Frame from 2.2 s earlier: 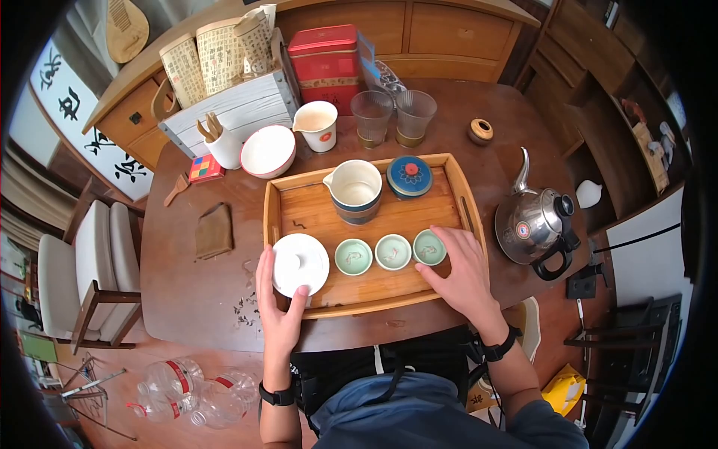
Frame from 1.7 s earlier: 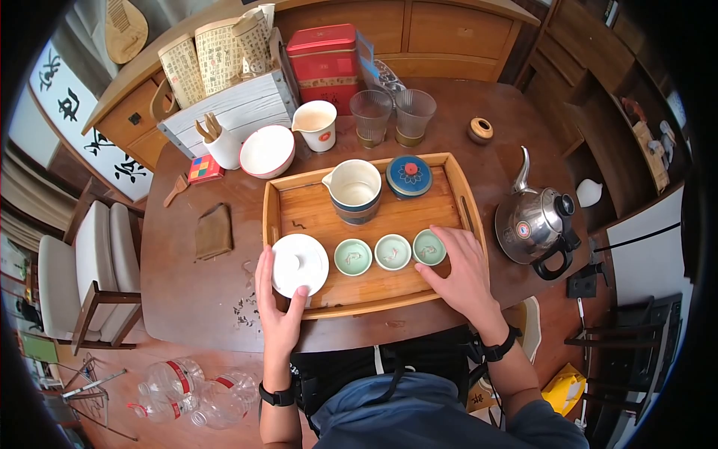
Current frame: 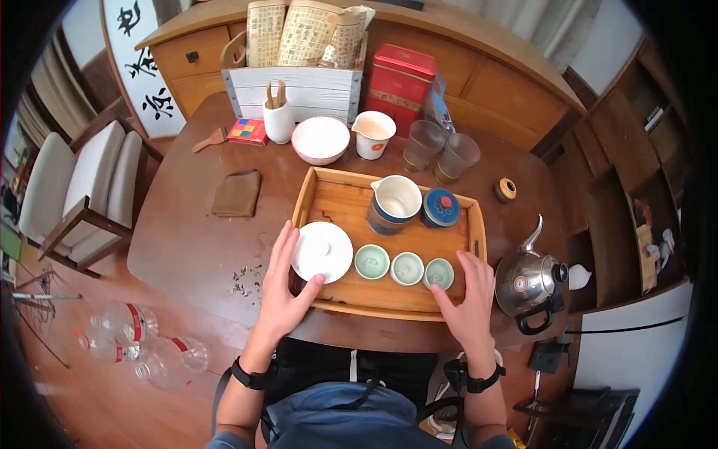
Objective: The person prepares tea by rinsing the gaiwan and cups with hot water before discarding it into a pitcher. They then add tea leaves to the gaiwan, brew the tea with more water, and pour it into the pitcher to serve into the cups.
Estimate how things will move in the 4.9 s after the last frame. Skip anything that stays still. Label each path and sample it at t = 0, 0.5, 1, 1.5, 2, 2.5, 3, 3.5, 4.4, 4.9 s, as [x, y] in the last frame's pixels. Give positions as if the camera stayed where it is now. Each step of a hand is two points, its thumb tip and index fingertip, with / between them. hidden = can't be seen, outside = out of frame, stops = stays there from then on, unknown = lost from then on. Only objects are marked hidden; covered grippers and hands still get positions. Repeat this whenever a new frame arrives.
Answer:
white gaiwan lid: [322, 250] [322, 250] [322, 250] [322, 250] [322, 250] [322, 250] [322, 250] [322, 250] [265, 232] [267, 252]
small green teacup: [439, 274] [439, 274] [439, 275] [447, 276] [456, 275] [452, 272] [454, 272] [452, 277] [434, 263] [318, 236]
left hand: [320, 276]/[297, 229] [310, 286]/[290, 238] [327, 310]/[327, 274] [416, 315]/[422, 266] [435, 314]/[442, 267] [430, 315]/[435, 265] [434, 318]/[439, 266] [405, 324]/[415, 287] [251, 222]/[248, 224] [246, 241]/[245, 237]
right hand: [434, 288]/[459, 253] [431, 298]/[446, 257] [427, 290]/[446, 257] [435, 294]/[451, 257] [445, 293]/[458, 254] [441, 293]/[452, 253] [444, 296]/[453, 254] [442, 299]/[452, 258] [430, 291]/[437, 246] [339, 267]/[331, 218]

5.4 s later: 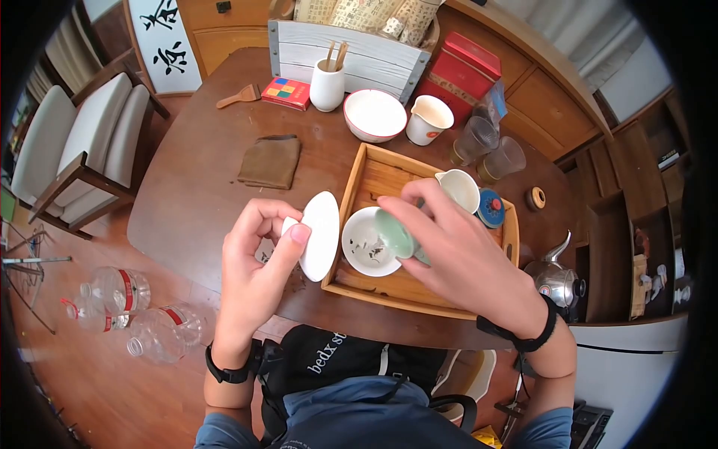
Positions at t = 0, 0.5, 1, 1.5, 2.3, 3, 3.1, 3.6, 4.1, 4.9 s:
white gaiwan lid: [317, 236] [331, 239] [340, 240] [336, 236] [317, 232] [322, 234] [322, 235] [319, 236] [330, 242] [331, 239]
small green teacup: [395, 232] [489, 276] stops
small pale green teacup: [452, 264] [452, 264] [452, 264] [463, 262] [383, 234] [469, 254] [467, 262] [454, 268] stops
small green teacup: [421, 255] [421, 255] [421, 255] [421, 255] [421, 255] [421, 255] [421, 255] [421, 255] [434, 257] [409, 235]
left hand: [305, 226]/[297, 219] [325, 229]/[316, 221] [338, 232]/[327, 222] [331, 226]/[320, 217] [297, 225]/[290, 212] [311, 227]/[297, 212] [312, 228]/[298, 213] [311, 229]/[299, 215] [322, 234]/[310, 218] unknown
right hand: [413, 257]/[392, 206] [478, 294]/[492, 261] [449, 291]/[464, 246] [455, 286]/[467, 242] [389, 257]/[376, 208] [456, 277]/[468, 234] [457, 281]/[470, 244] [432, 283]/[445, 237] [428, 282]/[436, 239] [411, 260]/[404, 211]

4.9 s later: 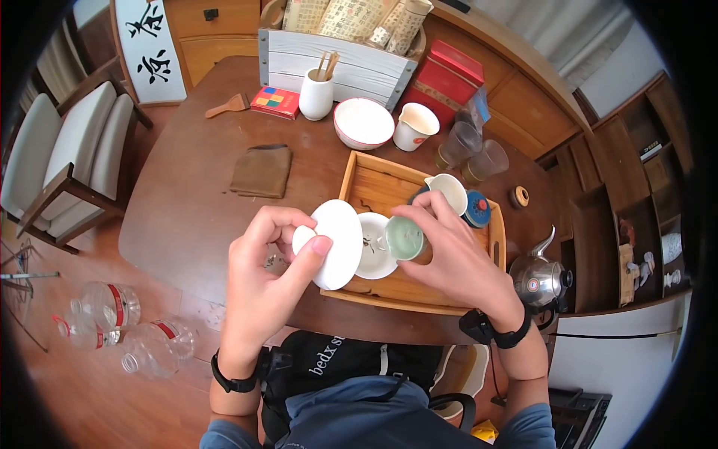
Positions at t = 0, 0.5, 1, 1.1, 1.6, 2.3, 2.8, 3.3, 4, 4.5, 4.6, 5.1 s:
white gaiwan lid: [335, 244] [335, 243] [342, 245] [343, 246] [343, 242] [348, 243] [346, 238] [375, 239] [382, 245] [382, 245] [381, 244] [375, 244]
small green teacup: [404, 238] [431, 213] [441, 252] [430, 259] [420, 259] stops
right hand: [407, 261]/[399, 215] [435, 241]/[418, 185] [437, 272]/[441, 229] [426, 278]/[430, 240] [411, 280]/[418, 232] [438, 228]/[457, 174] [436, 225]/[449, 171] [462, 247]/[476, 203] [429, 280]/[436, 245] [393, 269]/[403, 228] [382, 266]/[391, 228] [375, 259]/[380, 234]

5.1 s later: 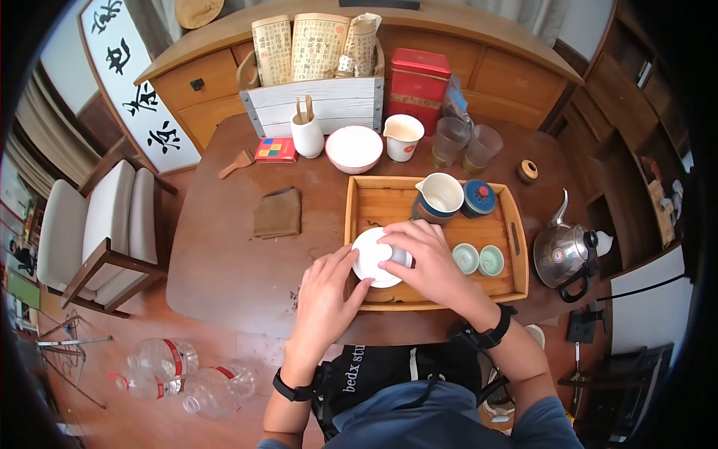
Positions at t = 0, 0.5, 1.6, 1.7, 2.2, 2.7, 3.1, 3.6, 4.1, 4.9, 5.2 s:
blue ceramic tea pitcher: [438, 199] [438, 199] [438, 199] [438, 199] [438, 199] [438, 199] [438, 199] [437, 192] [431, 191] [410, 197] [410, 197]
blue lid with red knob: [478, 198] [478, 198] [478, 198] [478, 198] [478, 198] [478, 198] [478, 198] [478, 198] [478, 198] [478, 196] [471, 162]
left hand: [367, 283]/[355, 252] [364, 291]/[356, 259] [347, 290]/[348, 256] [349, 292]/[351, 253] [374, 276]/[378, 240] [388, 263]/[389, 228] [381, 248]/[374, 217] [365, 250]/[359, 216] [366, 247]/[359, 213] [412, 214]/[407, 182] [405, 204]/[407, 174]
right hand: [383, 268]/[384, 245] [383, 268]/[384, 242] [441, 272]/[441, 247] [451, 272]/[449, 248] [482, 265]/[483, 244] [482, 247]/[486, 221] [445, 222]/[452, 166] [438, 217]/[440, 166] [433, 215]/[433, 165] [477, 215]/[472, 176] [470, 188]/[458, 138]

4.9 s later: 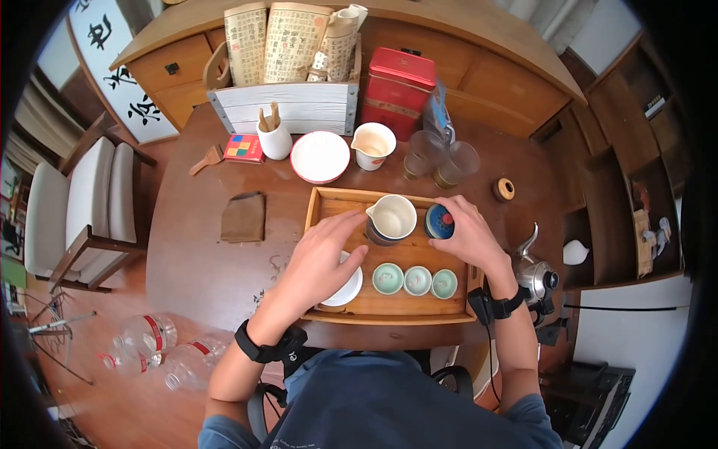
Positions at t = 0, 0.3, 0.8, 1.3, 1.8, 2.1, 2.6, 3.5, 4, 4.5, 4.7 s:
white gaiwan lid: [344, 285] [344, 285] [344, 285] [344, 285] [344, 285] [331, 275] [335, 269] [334, 277] stops
white gaiwan bowl: [344, 292] [344, 292] [344, 292] [344, 292] [344, 292] [331, 279] [334, 274] [334, 281] stops
blue lid with red knob: [441, 221] [431, 205] [393, 216] [372, 209] stops
left hand: [362, 250]/[362, 215] [359, 234]/[366, 201] [357, 222]/[367, 194] [337, 224]/[343, 204] [311, 290]/[311, 261] [317, 294]/[313, 265] [319, 290]/[315, 260] [300, 296]/[303, 262] stops
right hand: [436, 243]/[439, 201] [423, 237]/[422, 178] [392, 245]/[386, 192] [375, 238]/[363, 183] [350, 308]/[354, 258] [328, 306]/[333, 259] [332, 301]/[333, 255] [333, 308]/[328, 263] stops

